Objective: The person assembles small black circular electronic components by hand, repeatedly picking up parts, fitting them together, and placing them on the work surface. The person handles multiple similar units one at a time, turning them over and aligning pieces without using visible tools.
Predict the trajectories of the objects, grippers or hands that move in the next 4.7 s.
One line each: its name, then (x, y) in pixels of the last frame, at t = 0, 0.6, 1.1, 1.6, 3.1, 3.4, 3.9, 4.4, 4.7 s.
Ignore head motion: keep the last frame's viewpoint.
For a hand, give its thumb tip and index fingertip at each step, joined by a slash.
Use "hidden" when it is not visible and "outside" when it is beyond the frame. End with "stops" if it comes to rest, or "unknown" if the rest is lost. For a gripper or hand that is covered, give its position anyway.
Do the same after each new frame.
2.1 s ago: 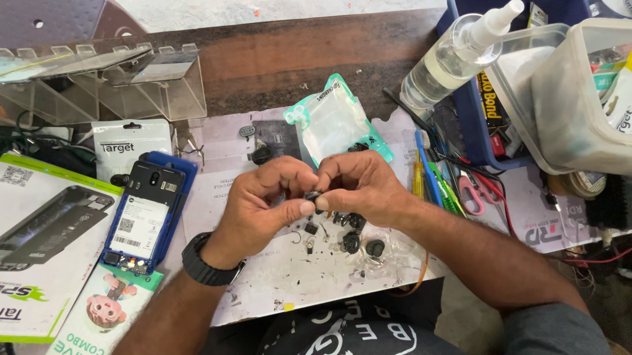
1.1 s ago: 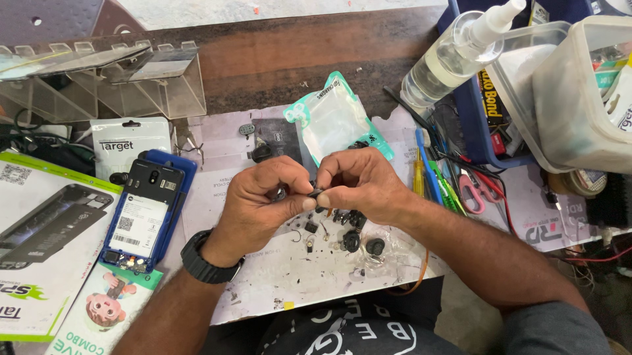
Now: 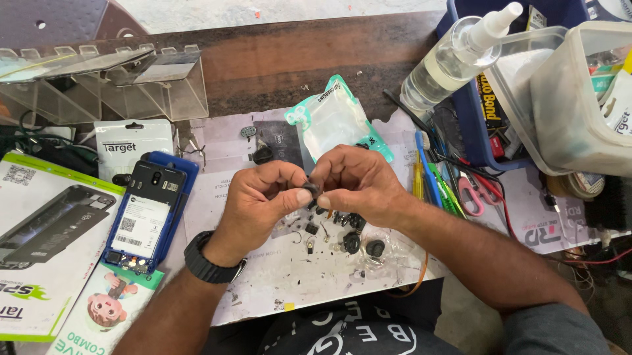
round black speaker with silver back: (311, 190) (313, 189) (314, 186) (312, 188) (319, 200) (322, 205) (328, 214) (333, 222) (333, 222)
left hand: (305, 195)/(305, 189) (306, 196)/(307, 192) (299, 189)/(308, 188) (306, 198)/(306, 191) (293, 212)/(293, 195) (298, 217)/(291, 201) (296, 202)/(293, 208) (290, 204)/(291, 207) (286, 207)/(284, 204)
right hand: (323, 202)/(320, 183) (322, 200)/(324, 188) (327, 186)/(328, 165) (324, 191)/(328, 165) (327, 212)/(318, 198) (339, 214)/(333, 199) (320, 213)/(316, 199) (330, 205)/(329, 195) (340, 205)/(336, 196)

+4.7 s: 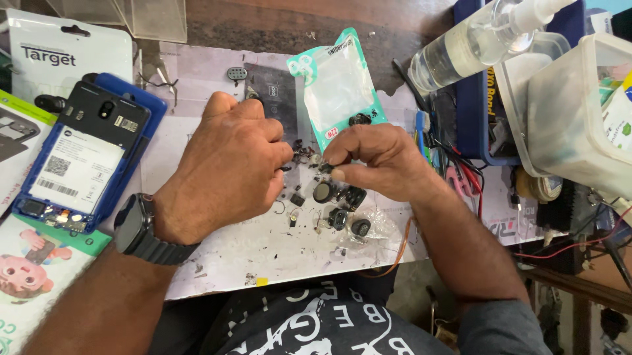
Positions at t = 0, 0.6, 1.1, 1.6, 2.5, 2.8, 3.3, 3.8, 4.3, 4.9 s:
round black speaker with silver back: (323, 192) (323, 192) (323, 192) (323, 192) (324, 179) (322, 176) (337, 180) hidden hidden (336, 189)
tiny dark metal component: (326, 168) (322, 176) (320, 172) (306, 161) hidden hidden hidden hidden hidden hidden
left hand: (278, 174)/(276, 169) (312, 192)/(318, 168) (323, 188)/(327, 167) (304, 174)/(313, 160) (318, 197)/(330, 169) (315, 192)/(328, 169) (314, 172)/(321, 159) (314, 188)/(326, 168) (312, 177)/(313, 163) (315, 200)/(324, 176)
right hand: (337, 178)/(335, 168) (336, 186)/(339, 177) (337, 169)/(336, 167) (326, 192)/(321, 175) (335, 166)/(333, 161) (340, 163)/(330, 158) (336, 160)/(336, 150) (328, 192)/(330, 176) (333, 178)/(330, 164) (336, 199)/(335, 172)

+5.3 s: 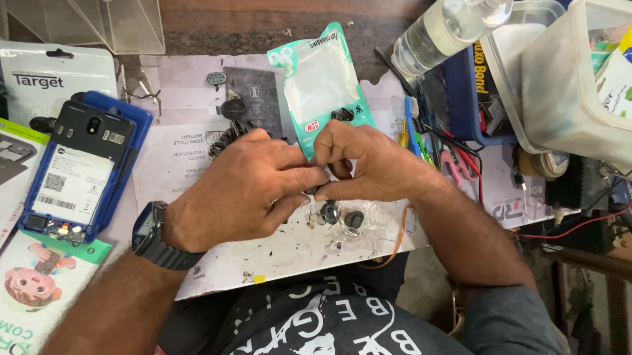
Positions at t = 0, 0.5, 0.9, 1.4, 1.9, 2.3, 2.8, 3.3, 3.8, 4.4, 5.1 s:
small silver round speaker: hidden (309, 183) (296, 175) (298, 167) (296, 162) (295, 160) (292, 154) (292, 156) (283, 143) (297, 147) (300, 149)
left hand: (303, 202)/(319, 185) (299, 195)/(313, 177) (289, 188)/(305, 167) (296, 181)/(303, 160) (287, 163)/(291, 154) (284, 157)/(288, 152) (283, 153)/(283, 133) (284, 157)/(279, 137) (273, 139)/(261, 122) (273, 143)/(269, 124) (286, 158)/(284, 129)
right hand: (321, 199)/(327, 164) (320, 195)/(321, 163) (315, 214)/(314, 183) (307, 179)/(310, 176) (301, 170)/(311, 167) (303, 170)/(309, 168) (301, 162)/(301, 152) (300, 171)/(307, 163) (293, 170)/(297, 146) (308, 154)/(304, 137) (310, 153)/(305, 134)

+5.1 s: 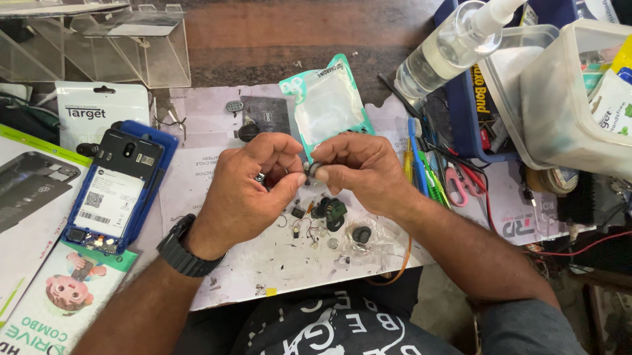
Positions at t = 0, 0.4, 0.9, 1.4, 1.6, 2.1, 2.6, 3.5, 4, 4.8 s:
small silver round speaker: (315, 170) (311, 175) (315, 176) (315, 173) (315, 172) (315, 178) (318, 174) (316, 177) (316, 179) (313, 186)
left hand: (301, 178)/(299, 152) (301, 176)/(300, 149) (299, 179)/(304, 159) (312, 184)/(306, 152) (309, 181)/(303, 150) (309, 188)/(308, 153) (289, 183)/(297, 154) (300, 181)/(298, 181) (299, 181)/(299, 181) (301, 189)/(300, 185)
right hand: (324, 173)/(319, 156) (320, 180)/(316, 167) (326, 177)/(321, 165) (325, 174)/(323, 166) (326, 173)/(322, 161) (324, 176)/(320, 167) (329, 174)/(325, 165) (326, 187)/(317, 160) (326, 189)/(317, 168) (320, 194)/(315, 179)

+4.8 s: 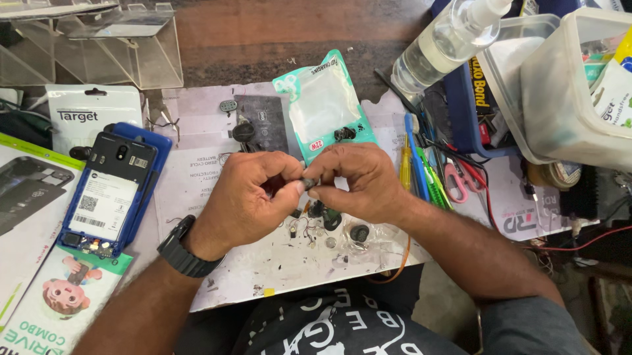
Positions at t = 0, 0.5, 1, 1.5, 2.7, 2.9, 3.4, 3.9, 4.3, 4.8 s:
small silver round speaker: (309, 183) (302, 189) (257, 175) hidden hidden hidden hidden hidden hidden hidden
clump of black round speakers: (327, 214) (327, 214) (327, 214) (327, 203) (329, 176) (330, 177) (332, 178) (328, 178) (328, 179) (326, 185)
left hand: (297, 187)/(296, 183) (296, 190)/(293, 189) (253, 161)/(247, 162) (284, 192)/(287, 171) (307, 196)/(310, 173) (309, 197)/(310, 176) (293, 183)/(296, 166) (301, 190)/(301, 172) (289, 184)/(283, 171) (316, 198)/(317, 176)
right hand: (317, 191)/(310, 177) (312, 194)/(309, 182) (340, 230)/(322, 205) (344, 210)/(325, 191) (335, 187)/(324, 170) (337, 187)/(324, 171) (344, 180)/(327, 175) (340, 180)/(323, 177) (339, 179)/(323, 176) (330, 185)/(316, 180)

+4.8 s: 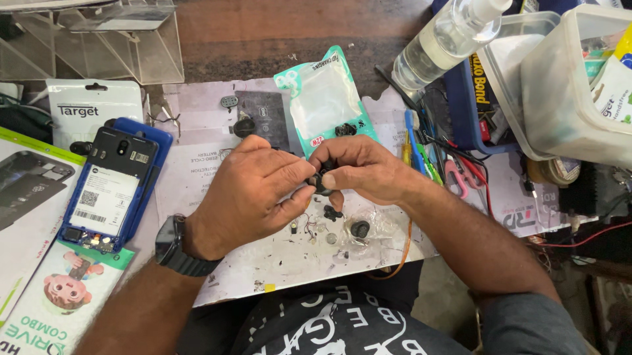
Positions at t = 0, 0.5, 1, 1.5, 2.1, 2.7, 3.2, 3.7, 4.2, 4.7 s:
clump of black round speakers: (322, 179) (318, 169) (310, 166) (314, 166) (304, 164) (303, 164) (266, 164) (270, 169) hidden hidden
small black round speaker piece: (332, 213) (332, 213) (332, 213) (332, 213) (332, 213) (332, 213) (332, 213) (333, 202) (320, 174) (317, 168)
left hand: (312, 192)/(313, 170) (299, 182)/(304, 167) (312, 186)/(303, 154) (299, 184)/(301, 156) (302, 180)/(303, 153) (295, 179)/(305, 153) (279, 173)/(270, 149) (278, 175)/(283, 149) (306, 181)/(302, 168) (303, 183)/(307, 168)
right hand: (326, 180)/(312, 176) (324, 186)/(311, 158) (319, 185)/(310, 151) (324, 185)/(312, 150) (317, 188)/(310, 153) (312, 187)/(310, 153) (335, 206)/(329, 189) (341, 214)/(326, 199) (325, 188)/(321, 162) (323, 182)/(318, 158)

